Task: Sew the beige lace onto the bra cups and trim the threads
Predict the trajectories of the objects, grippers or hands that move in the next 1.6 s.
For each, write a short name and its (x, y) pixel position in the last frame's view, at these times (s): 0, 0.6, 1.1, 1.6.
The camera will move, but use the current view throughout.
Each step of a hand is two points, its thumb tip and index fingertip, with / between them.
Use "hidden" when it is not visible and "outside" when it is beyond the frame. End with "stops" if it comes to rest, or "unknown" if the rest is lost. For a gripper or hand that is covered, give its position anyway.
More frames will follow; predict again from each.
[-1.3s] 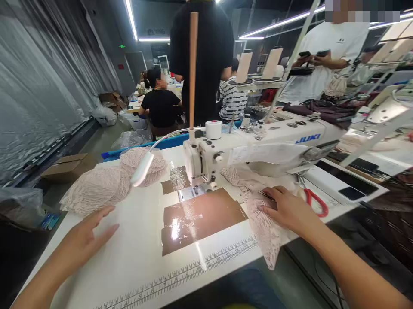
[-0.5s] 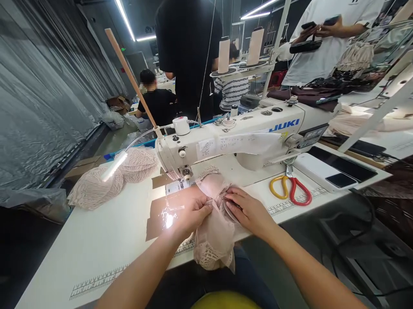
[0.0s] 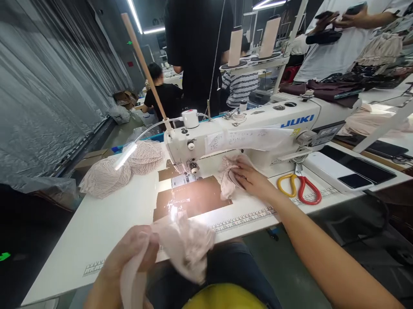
beige lace bra cup: (184, 245) (144, 251) (140, 270) (152, 212)
pile of lace and cup pieces: (232, 176) (219, 174) stops
left hand: (146, 239)/(154, 241) (155, 232)/(165, 223) (156, 245)/(166, 212) (137, 215)/(134, 194)
right hand: (238, 176)/(231, 171) (173, 224)/(173, 231) (155, 230)/(158, 241) (220, 196)/(219, 188)

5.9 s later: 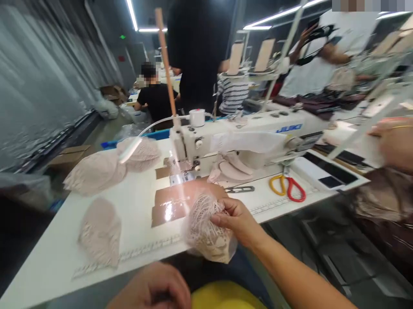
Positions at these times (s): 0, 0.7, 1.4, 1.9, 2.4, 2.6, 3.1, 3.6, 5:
beige lace bra cup: (210, 227) (186, 248) (189, 244) (190, 235) (141, 193) (167, 190) (173, 196) (172, 188) (143, 207)
left hand: (177, 287)/(183, 285) (182, 254)/(185, 248) (184, 231)/(184, 238) (187, 219)/(186, 224) (166, 182)/(164, 190) (189, 191)/(189, 196) (185, 189)/(188, 187) (183, 184)/(188, 181) (128, 197)/(124, 188)
right hand: (209, 220)/(214, 220) (187, 235)/(196, 242) (187, 231)/(189, 228) (185, 214)/(192, 219) (204, 182)/(203, 186) (196, 182)/(192, 187) (197, 190)/(189, 191) (198, 186)/(189, 186) (195, 186)/(189, 186)

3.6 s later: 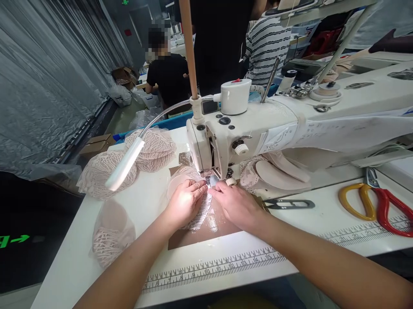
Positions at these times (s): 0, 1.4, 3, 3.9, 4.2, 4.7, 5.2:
beige lace bra cup: (190, 197) (159, 220) (121, 240) stops
beige lace bra cup: (113, 233) (113, 233) (255, 215) (235, 281) (225, 265) (208, 258) (211, 254)
oval beige foam pad: hidden (151, 207) (113, 232) stops
left hand: (205, 194)/(210, 188) (137, 213)/(133, 199) (161, 297)/(146, 244) outside/(196, 260) outside (169, 269)/(187, 254) outside/(216, 293)
right hand: (225, 197)/(212, 194) (221, 197)/(212, 194) (242, 290)/(237, 282) outside/(216, 285) (232, 273)/(226, 248) (231, 285)/(232, 284) (227, 279)/(232, 277)

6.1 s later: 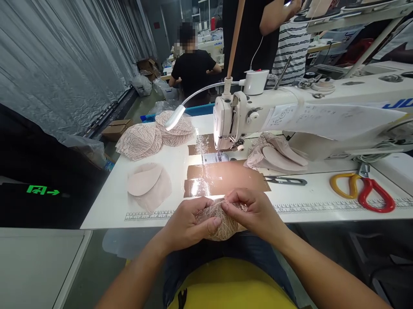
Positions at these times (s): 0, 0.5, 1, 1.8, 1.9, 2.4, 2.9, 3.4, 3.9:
beige lace bra cup: (221, 220) (222, 221) (224, 220) (186, 164) (195, 169) (202, 168) (203, 164) stops
left hand: (219, 220)/(217, 218) (220, 206)/(221, 211) (223, 208)/(224, 211) (202, 158)/(203, 164) (214, 164)/(214, 172) (222, 164)/(221, 171) (221, 163)/(223, 162) (219, 162)/(222, 160) (213, 161)/(213, 153)
right hand: (223, 203)/(231, 212) (225, 201)/(230, 206) (227, 201)/(231, 206) (240, 169)/(236, 172) (237, 165)/(230, 168) (231, 169)/(222, 172) (233, 167)/(222, 165) stops

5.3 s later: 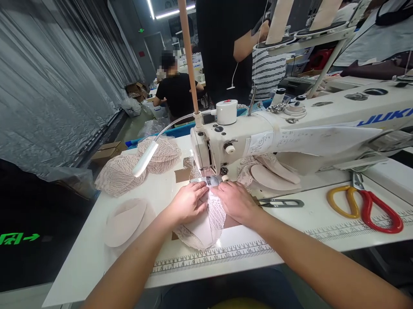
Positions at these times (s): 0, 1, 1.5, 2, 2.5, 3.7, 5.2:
beige lace bra cup: (201, 219) (190, 209) (191, 208) (190, 208) (189, 208) (188, 192) (192, 203)
left hand: (207, 203)/(210, 189) (200, 205)/(202, 210) (205, 217)/(215, 214) (204, 216)/(214, 213) (201, 215)/(214, 206) (196, 196)/(207, 184) (197, 195)/(193, 198)
right hand: (222, 194)/(214, 194) (226, 204)/(213, 206) (234, 220)/(218, 218) (233, 218)/(217, 217) (228, 213)/(218, 212) (220, 197)/(214, 197) (224, 190)/(214, 189)

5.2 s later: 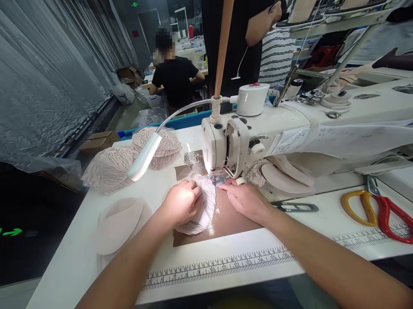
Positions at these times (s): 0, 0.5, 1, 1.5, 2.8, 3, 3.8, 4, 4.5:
oval beige foam pad: (119, 226) (119, 226) (119, 226) (189, 196) (195, 198) (194, 195) (193, 192) stops
left hand: (202, 196)/(197, 199) (212, 204)/(217, 195) (209, 201)/(215, 188) (176, 185)/(174, 191) (197, 197)/(199, 186) (196, 193)/(197, 183) (197, 189)/(196, 181) (197, 190)/(197, 184) (198, 189)/(198, 185)
right hand: (232, 191)/(220, 189) (229, 192)/(217, 189) (226, 194)/(217, 192) (220, 214)/(218, 215) (229, 198)/(221, 201) (227, 195)/(220, 198) (227, 196)/(219, 196) (228, 195)/(219, 194) (229, 195)/(222, 198)

